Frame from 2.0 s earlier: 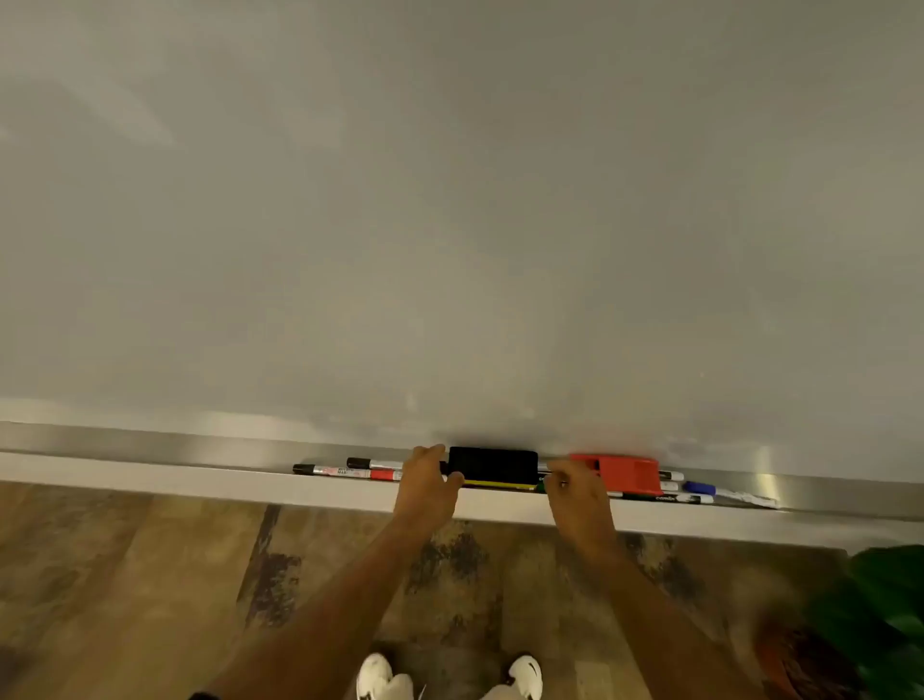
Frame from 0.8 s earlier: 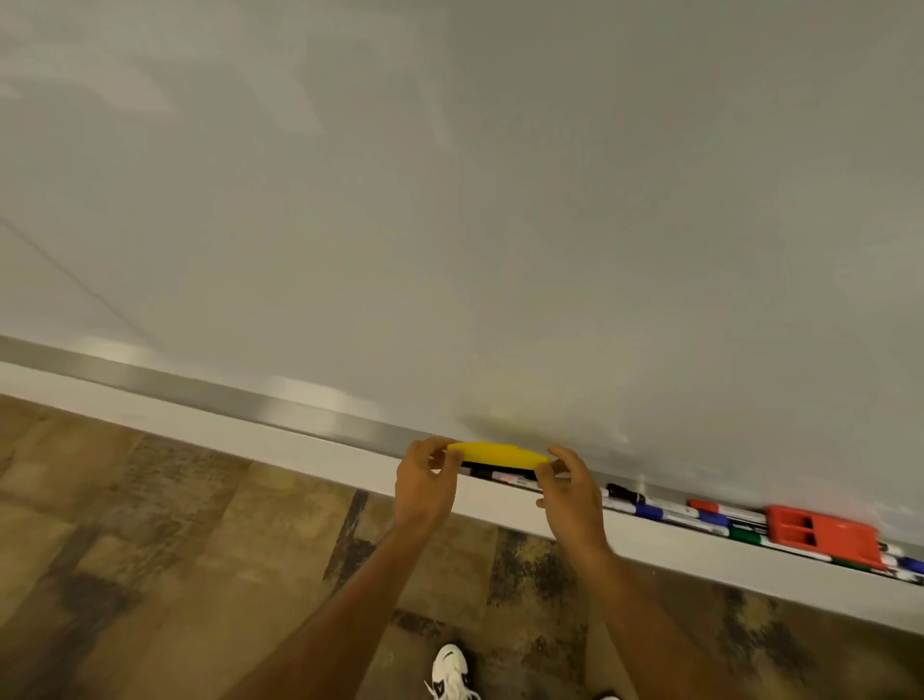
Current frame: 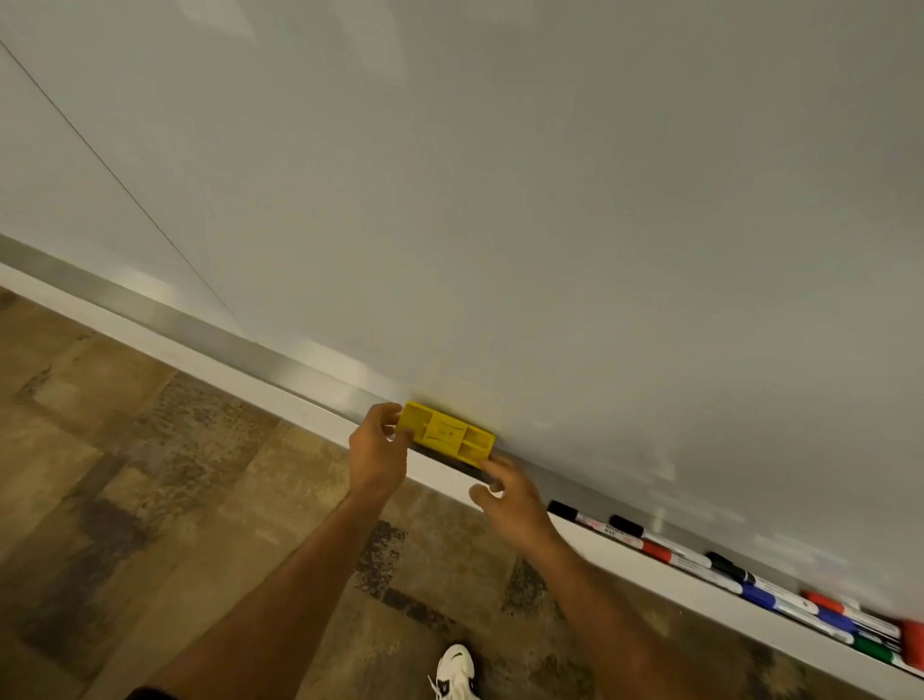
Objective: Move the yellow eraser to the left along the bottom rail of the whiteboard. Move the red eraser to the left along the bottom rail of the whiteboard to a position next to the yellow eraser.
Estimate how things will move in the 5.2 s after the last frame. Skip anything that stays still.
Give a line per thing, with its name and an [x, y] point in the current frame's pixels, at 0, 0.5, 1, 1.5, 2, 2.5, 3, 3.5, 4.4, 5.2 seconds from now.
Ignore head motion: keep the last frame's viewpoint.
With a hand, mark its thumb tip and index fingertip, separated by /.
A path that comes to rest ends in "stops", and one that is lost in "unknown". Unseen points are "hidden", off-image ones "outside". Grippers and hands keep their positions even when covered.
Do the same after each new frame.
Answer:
yellow eraser: [446, 434] [418, 429] [412, 429] [397, 420] stops
red eraser: [912, 644] [912, 644] [912, 644] [912, 644] [912, 644] outside [914, 640] [771, 563] [512, 471] [489, 461]
left hand: [411, 424]/[403, 410] [385, 411]/[385, 394] [381, 420]/[374, 405] [563, 504]/[569, 484] [880, 669]/[879, 635] outside outside [750, 553]/[748, 541] [468, 461]/[474, 447] [458, 457]/[459, 445]
right hand: [473, 484]/[477, 457] [440, 476]/[444, 447] [439, 475]/[447, 439] [678, 527]/[673, 505] outside outside outside [880, 626]/[877, 598] [551, 510]/[550, 482] [510, 499]/[526, 472]

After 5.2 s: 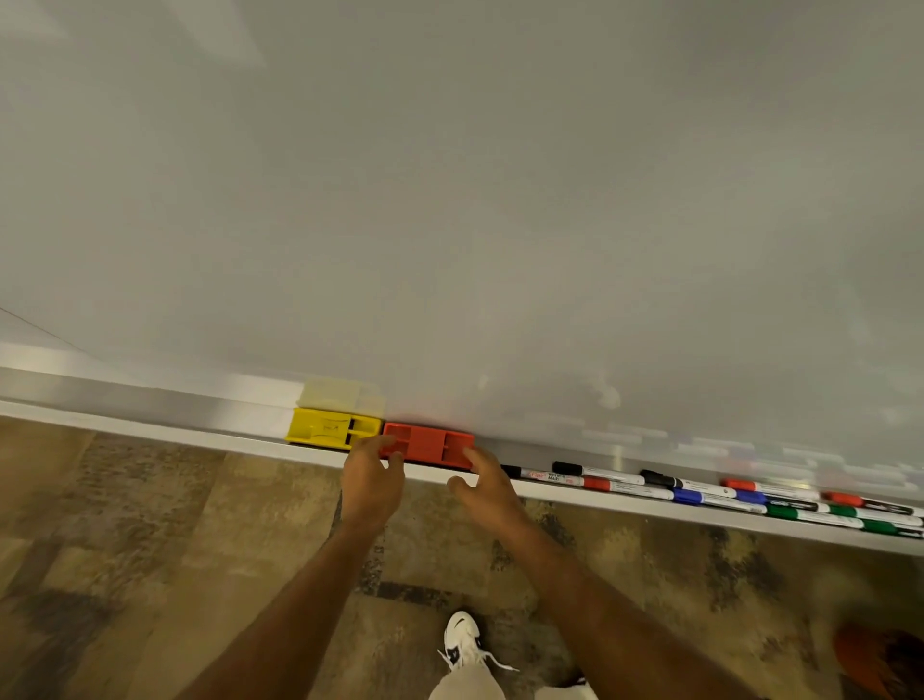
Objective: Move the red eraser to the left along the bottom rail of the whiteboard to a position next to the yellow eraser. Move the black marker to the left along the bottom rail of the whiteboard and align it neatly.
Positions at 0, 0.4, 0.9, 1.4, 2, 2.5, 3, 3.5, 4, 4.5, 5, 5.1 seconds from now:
black marker with red print: [543, 476] [543, 476] [552, 478] [538, 467] [512, 490] [560, 479] [679, 481] [683, 483] [642, 480] [483, 461] [406, 472] [405, 473]
slim black marker: [598, 473] [598, 473] [598, 473] [598, 473] [581, 472] [633, 473] [812, 530] [819, 525] [771, 514] [572, 478] [497, 466] [494, 467]
black marker with thick cap: [687, 485] [687, 485] [687, 485] [687, 485] [687, 485] [687, 485] [687, 485] [694, 485] [646, 485] [486, 465] [409, 477] [408, 478]
left hand: [395, 451]/[394, 439] [476, 459]/[483, 458] [535, 471]/[552, 461] [528, 480]/[531, 467] [507, 498]/[510, 488] [562, 494]/[559, 484] [671, 484]/[686, 469] [662, 499]/[671, 474] [621, 498]/[626, 471] [462, 489]/[460, 473] [389, 501]/[384, 480] [388, 501]/[382, 480]
right hand: [453, 477]/[465, 446] [525, 476]/[515, 466] [672, 526]/[660, 509] [622, 472]/[613, 461] [599, 483]/[589, 469] [649, 487]/[646, 477] [837, 542]/[821, 514] [837, 538]/[833, 510] [786, 531]/[785, 504] [586, 491]/[579, 483] [509, 472]/[495, 468] [507, 473]/[493, 470]

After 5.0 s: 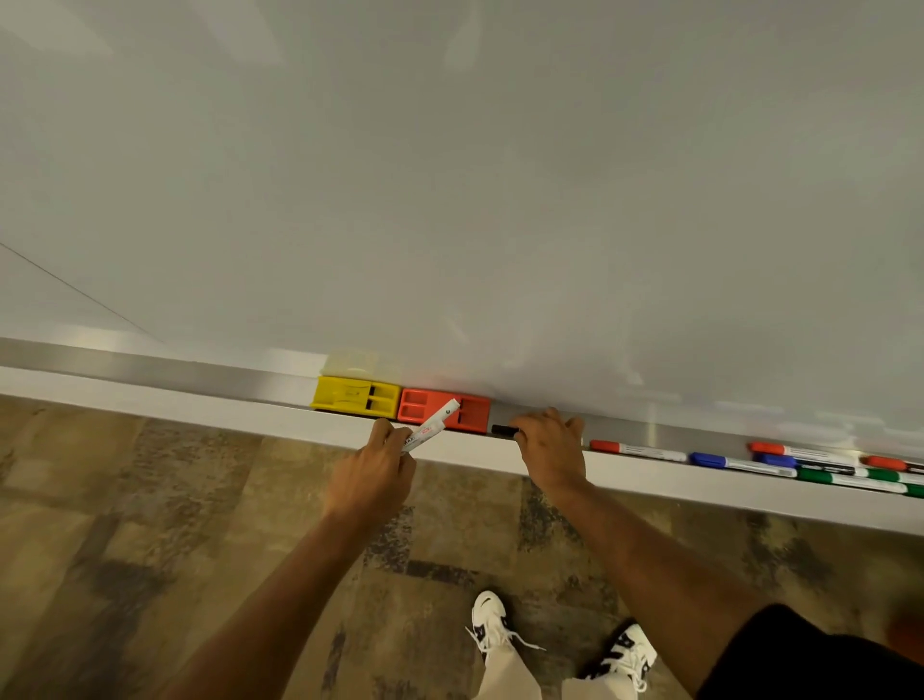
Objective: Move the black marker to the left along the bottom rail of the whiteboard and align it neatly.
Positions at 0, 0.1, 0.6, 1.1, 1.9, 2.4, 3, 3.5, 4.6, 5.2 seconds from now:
black marker with red print: [423, 430] [422, 431] [451, 437] [497, 416] [499, 417] [509, 422] [550, 427] [566, 419] [536, 419] [533, 416]
slim black marker: [515, 433] [511, 433] [537, 437] stops
black marker with thick cap: [426, 434] [425, 435] [454, 439] [543, 423] [547, 420] [540, 426] stops
red marker: [638, 450] [638, 450] [638, 450] [638, 450] [638, 450] [638, 450] [638, 450] [638, 450] [638, 450] [662, 448]
left hand: [407, 456]/[402, 437] [406, 456]/[400, 438] [436, 455]/[436, 435] [501, 430]/[497, 411] [507, 429]/[503, 421] [511, 429]/[506, 428] [537, 432]/[544, 417] [528, 414]/[516, 402] [516, 421]/[505, 398] [624, 437]/[630, 445]
right hand: [525, 433]/[511, 430] [523, 435]/[509, 433] [507, 428]/[505, 402] [567, 425]/[556, 415] [579, 430]/[576, 423] [572, 430]/[567, 439] [585, 419]/[580, 410] [617, 421]/[619, 412] [583, 426]/[579, 419] [727, 468]/[723, 458]

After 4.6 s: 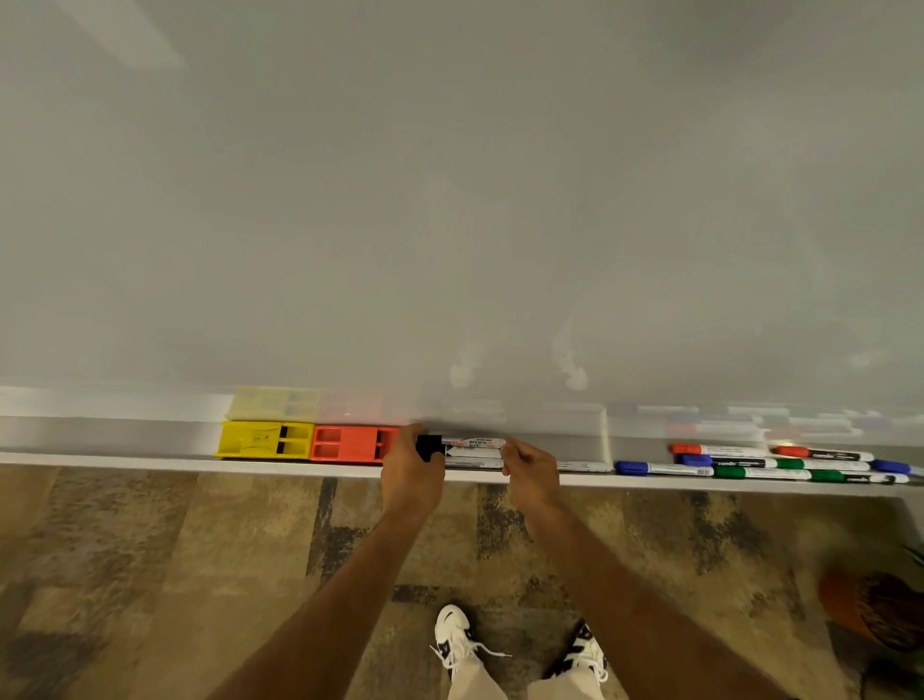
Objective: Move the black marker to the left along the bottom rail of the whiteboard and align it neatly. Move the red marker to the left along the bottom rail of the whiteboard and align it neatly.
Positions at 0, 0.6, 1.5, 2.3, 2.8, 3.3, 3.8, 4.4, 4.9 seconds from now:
red marker: [576, 466] [568, 465] [583, 473] [629, 502] [707, 475] [699, 487] [697, 488] [605, 463] [458, 462]
red marker: [718, 450] [718, 450] [711, 449] [775, 448] [838, 454] [809, 453] [806, 454] [707, 445] [549, 464]
red marker: [823, 453] [823, 453] [823, 453] [823, 453] [823, 453] [800, 452] [788, 456] [701, 451] [545, 465]
left hand: [437, 451]/[426, 427] [544, 459]/[551, 466] [601, 481]/[595, 480] [647, 508]/[655, 513] [725, 481]/[737, 488] [722, 494]/[723, 496] [717, 494]/[719, 497] [605, 472]/[618, 474] [450, 474]/[459, 469]
right hand: [507, 448]/[504, 440] [645, 479]/[640, 470] [751, 459]/[744, 445] [810, 473]/[805, 457] [882, 466]/[875, 461] [838, 466]/[830, 451] [837, 475]/[831, 445] [733, 461]/[733, 448] [564, 469]/[568, 460]

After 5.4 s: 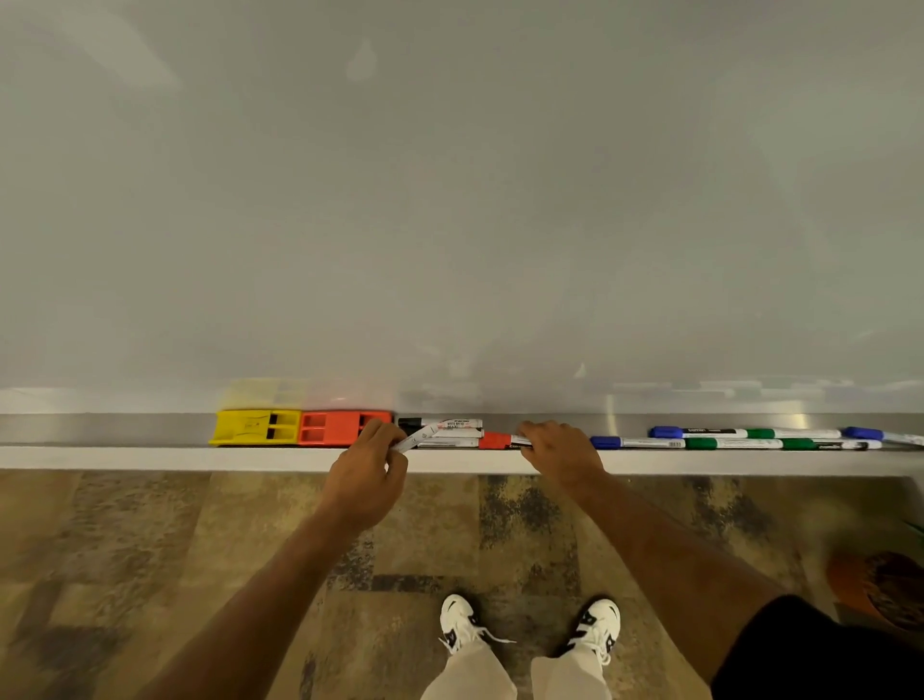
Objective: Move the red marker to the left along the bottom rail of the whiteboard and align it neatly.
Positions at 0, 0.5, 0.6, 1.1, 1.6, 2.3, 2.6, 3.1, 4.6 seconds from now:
red marker: [410, 440] [467, 426] [494, 425] [535, 428] [537, 427] [532, 433] stops
red marker: [514, 439] [551, 447] [572, 459] [646, 481] [639, 479] [615, 451] [580, 436] [535, 423] [509, 424]
left hand: [397, 450]/[404, 447] [451, 429]/[463, 420] [482, 424]/[493, 417] [511, 452]/[534, 422] [517, 451]/[539, 418] [509, 449]/[531, 424] [499, 455]/[501, 429] [464, 439]/[477, 424] [631, 438]/[638, 417]
right hand: [524, 442]/[524, 433] [546, 458]/[552, 441] [568, 469]/[572, 453] [641, 491]/[643, 474] [632, 487]/[635, 475] [619, 459]/[617, 451] [584, 444]/[579, 437] [546, 436]/[541, 422] [703, 455]/[702, 447]

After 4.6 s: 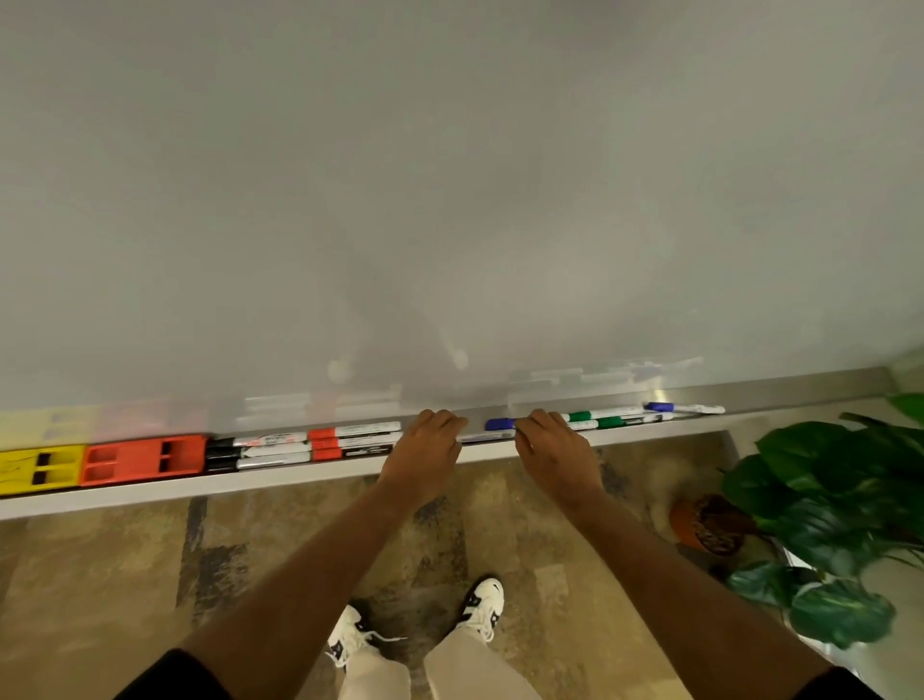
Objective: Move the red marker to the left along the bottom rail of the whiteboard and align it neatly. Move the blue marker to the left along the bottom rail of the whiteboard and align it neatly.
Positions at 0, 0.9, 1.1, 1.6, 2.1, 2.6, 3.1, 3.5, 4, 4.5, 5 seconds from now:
blue marker: [476, 436] [487, 433] [483, 433] [518, 441] [586, 420] [605, 416] [550, 416] [407, 425] [322, 444] [400, 437] [458, 427]
blue marker: [511, 423] [517, 418] [515, 418] [541, 414] [676, 402] [681, 406] [637, 413] [484, 426] [435, 442] [470, 435] [539, 458]
blue marker: [684, 408] [684, 408] [684, 408] [684, 408] [682, 409] [680, 410] [640, 421] [493, 437] [434, 446] [451, 440] [451, 440]
left hand: [455, 437]/[464, 414] [466, 443]/[465, 445] [458, 445]/[459, 449] [486, 451]/[490, 454] [542, 432]/[548, 436] [555, 429]/[562, 430] [506, 430]/[517, 420] [371, 446]/[391, 420] [296, 465]/[324, 431] [368, 443]/[389, 419] [432, 447]/[450, 422]
right hand: [522, 445]/[521, 438] [535, 430]/[521, 414] [536, 434]/[520, 414] [559, 433]/[546, 408] [687, 407]/[674, 395] [694, 413]/[679, 399] [646, 426]/[636, 409] [501, 444]/[493, 431] [442, 459]/[437, 445] [460, 448]/[464, 431] [534, 466]/[535, 462]

